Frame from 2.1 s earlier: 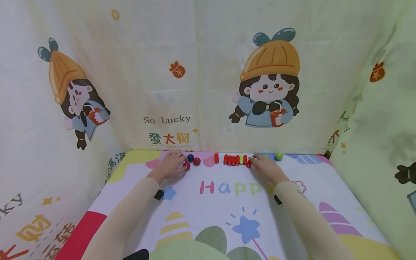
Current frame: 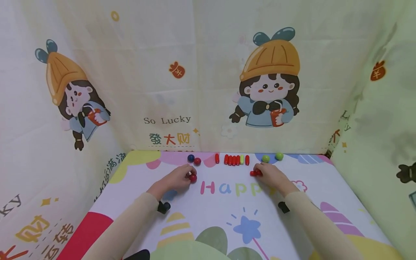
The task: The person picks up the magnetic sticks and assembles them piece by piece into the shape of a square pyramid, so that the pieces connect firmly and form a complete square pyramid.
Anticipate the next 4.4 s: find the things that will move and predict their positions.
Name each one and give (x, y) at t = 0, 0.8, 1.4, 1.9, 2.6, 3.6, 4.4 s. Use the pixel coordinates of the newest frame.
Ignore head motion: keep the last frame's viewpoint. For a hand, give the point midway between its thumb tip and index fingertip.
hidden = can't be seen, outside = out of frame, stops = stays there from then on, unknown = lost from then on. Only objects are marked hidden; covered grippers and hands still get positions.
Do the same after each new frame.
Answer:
red magnetic ball: (193, 178) (201, 187) (209, 193) (214, 196) (217, 197) stops
red magnetic stick: (255, 173) (252, 186) (244, 193) (237, 195) (229, 198) stops
left hand: (193, 180) (201, 191) (210, 197) (216, 200) (220, 201) stops
right hand: (255, 177) (253, 191) (244, 197) (237, 200) (228, 201) (227, 201) (248, 189)

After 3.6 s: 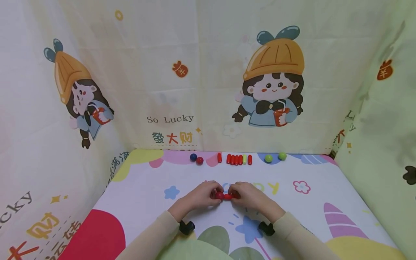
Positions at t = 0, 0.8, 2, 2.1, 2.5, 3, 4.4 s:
green magnetic ball: (268, 158) (268, 158) (268, 158) (268, 159) (269, 161) (266, 169) (249, 191)
right hand: (230, 201) (251, 189) (270, 157) (270, 158) (270, 160) (267, 169) (248, 194)

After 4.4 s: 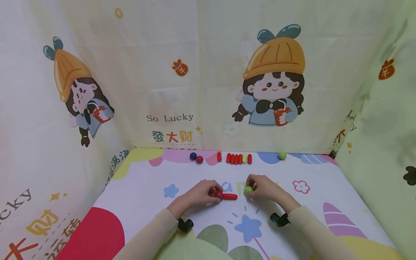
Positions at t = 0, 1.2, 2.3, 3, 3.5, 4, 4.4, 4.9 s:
red magnetic ball: (219, 194) (219, 195) (230, 186) (237, 187) stops
red magnetic stick: (229, 196) (229, 196) (237, 198) stops
green magnetic ball: (248, 191) (242, 197) (242, 207) stops
red magnetic stick: (219, 157) (219, 157) (219, 157) (219, 157) (220, 157) (221, 156) (220, 164) (224, 180)
left hand: (221, 198) (221, 198) (220, 193) (221, 176) (220, 157) (219, 158) (219, 167) (222, 183)
right hand: (247, 193) (232, 194) (235, 194) (240, 195) (240, 196) (239, 196) stops

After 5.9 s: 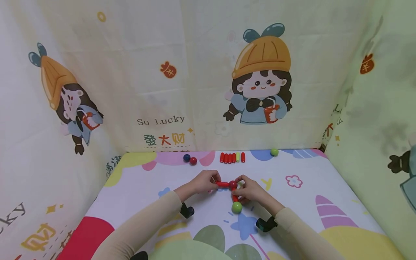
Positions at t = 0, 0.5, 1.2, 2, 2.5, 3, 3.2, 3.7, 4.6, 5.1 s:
green magnetic ball: (274, 152) (274, 152) (274, 152) (273, 151) (245, 168) (217, 178) (215, 179) (209, 182) (213, 183) (217, 183)
left hand: (220, 187) (217, 185) (225, 183) (225, 184) (219, 177) (219, 179) (218, 183) (212, 184) (216, 181) (219, 164)
right hand: (234, 190) (234, 190) (235, 188) (274, 149) (267, 162) (248, 179) (236, 183) (230, 188) stops

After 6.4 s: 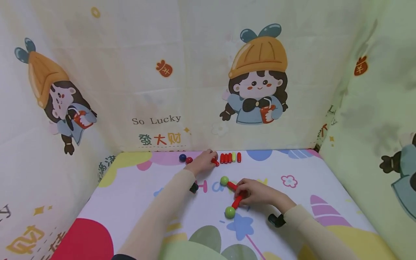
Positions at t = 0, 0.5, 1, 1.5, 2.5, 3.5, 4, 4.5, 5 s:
red magnetic stick: (237, 202) (230, 202) (226, 202) (225, 198) stops
green magnetic ball: (230, 212) (221, 209) (216, 207) (213, 199) stops
red magnetic stick: (215, 162) (208, 167) (209, 178) (214, 181) (219, 181) (221, 177) stops
left hand: (216, 165) (209, 171) (210, 181) (215, 183) (218, 192) (214, 200) (213, 191) (204, 168) (191, 162)
right hand: (238, 204) (233, 204) (229, 205) (229, 201) (232, 179) stops

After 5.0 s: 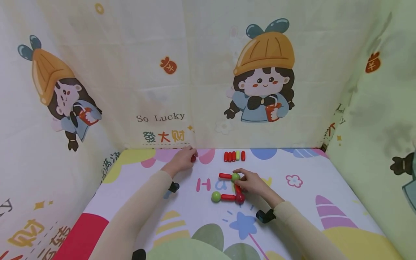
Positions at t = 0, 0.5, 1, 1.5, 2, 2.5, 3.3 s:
red magnetic ball: (193, 158) (195, 162) (207, 175) (214, 176) stops
red magnetic stick: (226, 157) (226, 157) (226, 157) (226, 157) (226, 157) (226, 157) (215, 161)
left hand: (194, 161) (198, 166) (209, 178) (217, 180) (218, 178) (221, 163) (214, 164)

